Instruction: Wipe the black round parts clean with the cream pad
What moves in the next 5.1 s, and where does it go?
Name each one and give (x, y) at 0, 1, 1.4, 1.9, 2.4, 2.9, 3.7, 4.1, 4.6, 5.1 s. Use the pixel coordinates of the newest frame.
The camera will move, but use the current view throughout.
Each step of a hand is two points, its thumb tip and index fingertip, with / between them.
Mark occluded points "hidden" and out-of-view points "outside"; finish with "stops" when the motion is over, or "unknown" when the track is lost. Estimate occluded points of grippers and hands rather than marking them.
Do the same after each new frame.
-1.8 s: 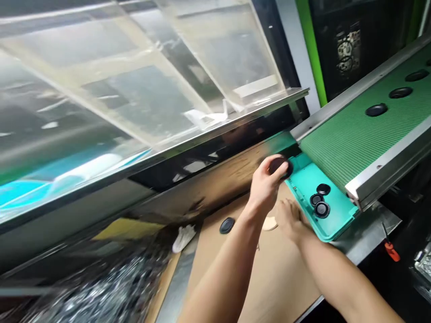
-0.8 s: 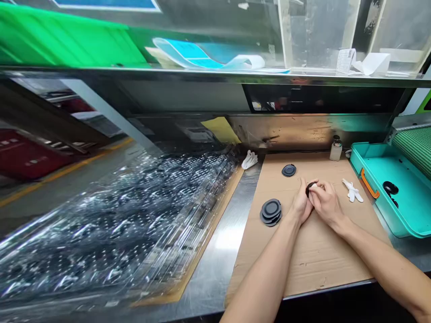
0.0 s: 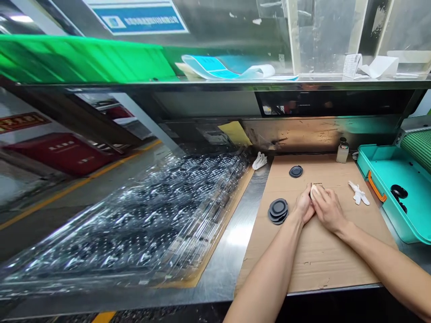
cream half-round pad: (314, 190) (326, 198) (327, 195) (326, 184) (319, 191) (323, 191) hidden hidden (339, 188) (339, 188)
right hand: (317, 195)/(313, 185) (322, 195)/(322, 190) (323, 193)/(322, 189) (324, 188)/(326, 180) (323, 191)/(324, 180) (321, 192)/(322, 182) (323, 192)/(320, 191) (322, 191)/(318, 192) (323, 191)/(320, 193) (319, 199)/(317, 202)

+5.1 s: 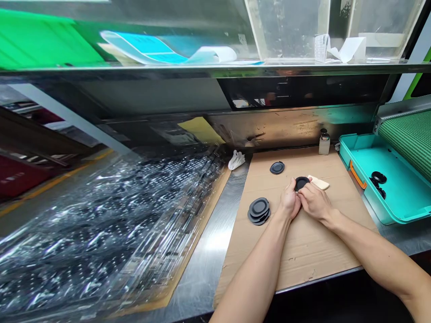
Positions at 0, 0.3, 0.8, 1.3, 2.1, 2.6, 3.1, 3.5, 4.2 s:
black round part: (302, 184) (299, 187) (302, 187) (301, 195) (308, 201) (310, 199) (294, 192) (294, 187) (297, 187)
cream half-round pad: (319, 183) (319, 183) (319, 183) (319, 183) (319, 183) (319, 183) (319, 183) (310, 178) (298, 193)
left hand: (296, 176)/(307, 178) (293, 177)/(303, 177) (297, 179)/(305, 175) (292, 176)/(307, 192) (303, 178)/(311, 202) (303, 179)/(310, 202) (285, 181)/(302, 183) (284, 177)/(297, 178) (288, 180)/(299, 178)
right hand: (302, 194)/(300, 196) (310, 185)/(307, 185) (312, 181)/(310, 182) (306, 187)/(303, 189) (310, 193)/(310, 195) (311, 192)/(310, 196) (326, 177)/(325, 179) (310, 184)/(307, 179) (301, 196)/(297, 190)

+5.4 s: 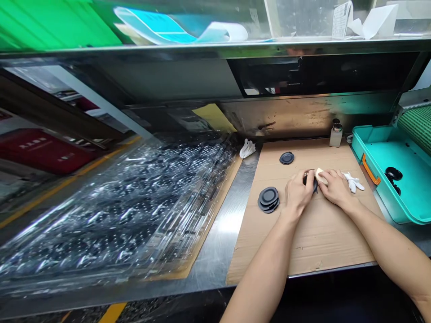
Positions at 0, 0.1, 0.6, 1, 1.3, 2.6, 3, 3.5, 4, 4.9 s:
black round part: (310, 181) (311, 183) (295, 165) (291, 156) (290, 157) stops
black round part: hidden hidden hidden hidden outside outside (310, 173) (311, 176) (312, 182) (309, 174)
cream half-round pad: (321, 176) (321, 174) (325, 176) (326, 175) (327, 176) hidden (330, 168) (317, 166) (318, 173) (319, 176)
left hand: (315, 177)/(313, 170) (311, 176)/(311, 174) (303, 168)/(291, 149) (297, 158)/(287, 146) (296, 160)/(289, 150) outside (314, 169)/(314, 167) (306, 169)/(314, 169) (310, 168)/(317, 171) (302, 168)/(311, 166)

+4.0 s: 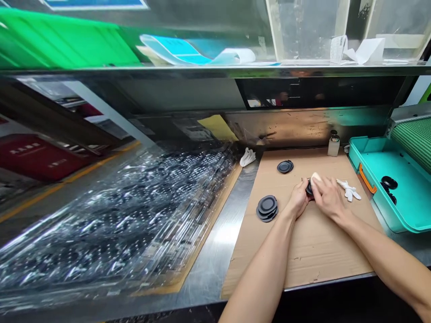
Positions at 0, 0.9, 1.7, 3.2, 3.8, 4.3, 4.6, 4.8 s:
black round part: (310, 189) (307, 182) (310, 185) (300, 180) (312, 187) (312, 187) (316, 189) (317, 190)
cream half-round pad: (316, 180) (317, 184) (315, 184) (335, 205) stops
left hand: (308, 175)/(315, 179) (300, 175)/(309, 173) (308, 175)/(314, 179) (291, 173)/(304, 173) (308, 175)/(316, 177) (308, 176)/(315, 180) (312, 177)/(317, 182) (315, 178)/(319, 183)
right hand: (315, 183)/(311, 177) (315, 188)/(318, 174) (316, 183)/(316, 178) (335, 179)/(337, 180) (314, 185)/(311, 187) (316, 188)/(315, 192) (317, 184)/(316, 186) (320, 182)/(318, 184)

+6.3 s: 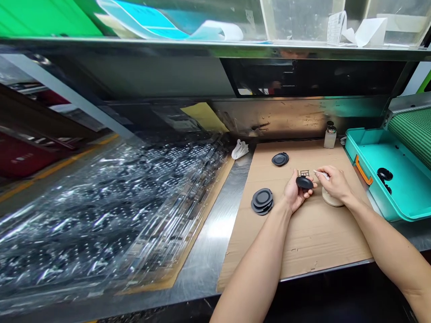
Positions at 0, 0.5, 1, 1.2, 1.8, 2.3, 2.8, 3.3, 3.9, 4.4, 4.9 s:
black round part: (304, 183) (311, 188) (313, 190) (313, 189) (311, 189) (313, 191) (312, 192) (313, 192) (313, 192) (300, 183) (300, 178)
cream half-round pad: (331, 197) (331, 197) (331, 197) (331, 197) (331, 197) (331, 197) (331, 197) (331, 197) (331, 197) (331, 197) (322, 192)
small white swab: (318, 172) (316, 180) (315, 181) (315, 181) (315, 180) (315, 181) (314, 182) (314, 182) (315, 182) hidden hidden
left hand: (296, 168)/(312, 179) (308, 170)/(317, 183) (308, 170)/(321, 187) (308, 170)/(321, 186) (306, 171)/(319, 187) (310, 171)/(320, 190) (311, 173)/(319, 193) (312, 172)/(319, 192) (312, 172)/(320, 192) (294, 174)/(311, 179) (293, 170)/(304, 168)
right hand: (317, 174)/(316, 173) (315, 180)/(314, 181) (315, 181)/(313, 183) (316, 180)/(314, 182) (316, 181)/(316, 184) (318, 182)/(316, 188) (316, 183)/(316, 188) (315, 181)/(316, 187) (317, 183)/(317, 189) (332, 172)/(330, 171) (325, 182)/(322, 175)

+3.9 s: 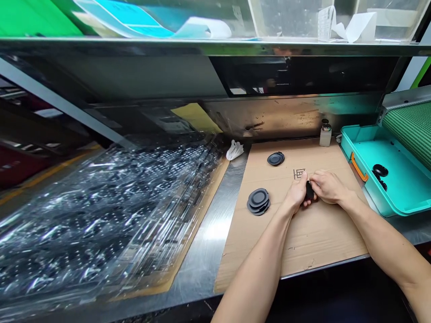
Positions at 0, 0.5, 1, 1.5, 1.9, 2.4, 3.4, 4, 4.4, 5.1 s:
black round part: (309, 190) (296, 182) (296, 177) (300, 177) (298, 177) (297, 179) (295, 176) (306, 176) (302, 185) (282, 158)
cream half-round pad: (328, 196) (328, 196) (317, 190) (305, 173) (299, 180) (306, 185) (314, 178) (314, 178) (313, 178) (319, 178)
left hand: (307, 171)/(316, 191) (289, 173)/(307, 177) (288, 169)/(299, 167) (291, 170)/(299, 167) (291, 172)/(300, 170) (291, 170)/(297, 168) (295, 171)/(294, 164) (318, 182)/(304, 162) (304, 182)/(303, 177) (286, 163)/(281, 150)
right hand: (312, 182)/(313, 187) (327, 170)/(326, 169) (321, 180)/(318, 173) (304, 181)/(304, 173) (301, 186)/(299, 178) (303, 191)/(302, 192) (309, 182)/(310, 178) (313, 181)/(310, 176) (310, 182)/(311, 176) (309, 183)/(310, 179)

